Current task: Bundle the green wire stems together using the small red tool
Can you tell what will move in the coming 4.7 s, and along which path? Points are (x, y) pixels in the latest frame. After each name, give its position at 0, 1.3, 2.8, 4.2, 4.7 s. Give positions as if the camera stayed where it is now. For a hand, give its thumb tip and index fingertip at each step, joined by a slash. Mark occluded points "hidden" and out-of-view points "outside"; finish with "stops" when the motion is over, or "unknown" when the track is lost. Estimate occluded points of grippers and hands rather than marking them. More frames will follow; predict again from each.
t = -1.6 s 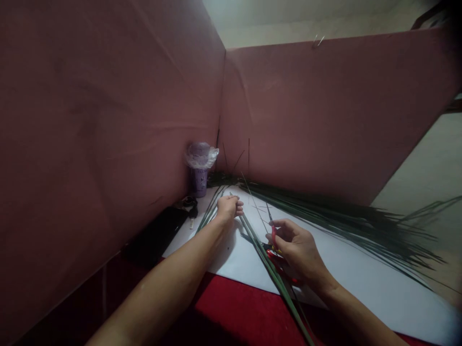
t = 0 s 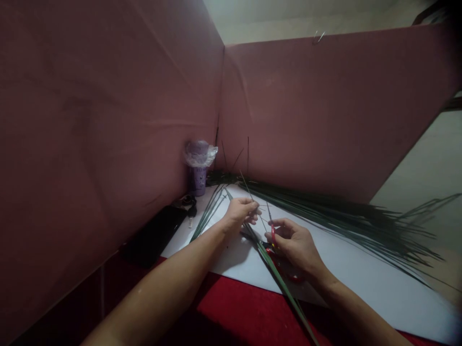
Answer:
small red-handled scissors: (272, 231) (298, 217) (284, 231) stops
long green split leaf stem: (261, 250) (280, 247) (271, 242) stops
left hand: (262, 205)/(260, 209) (282, 232)/(279, 234) (272, 223)/(271, 227) (268, 223)/(268, 218) (268, 224)/(268, 219)
right hand: (267, 231)/(268, 226) (289, 214)/(296, 208) (292, 234)/(289, 236) stops

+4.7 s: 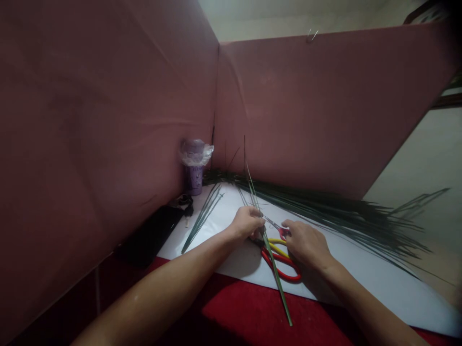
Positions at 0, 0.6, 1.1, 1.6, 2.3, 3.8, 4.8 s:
right hand: (289, 232)/(286, 235) (288, 232)/(283, 228) (287, 234)/(283, 232) (285, 227)/(278, 221) (282, 229)/(278, 223) stops

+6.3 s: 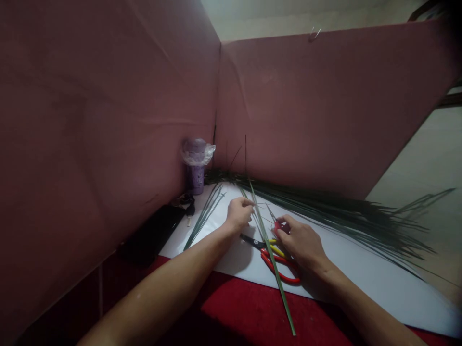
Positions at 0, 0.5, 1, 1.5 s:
left hand: (252, 211)/(255, 206) (253, 215)/(257, 215) stops

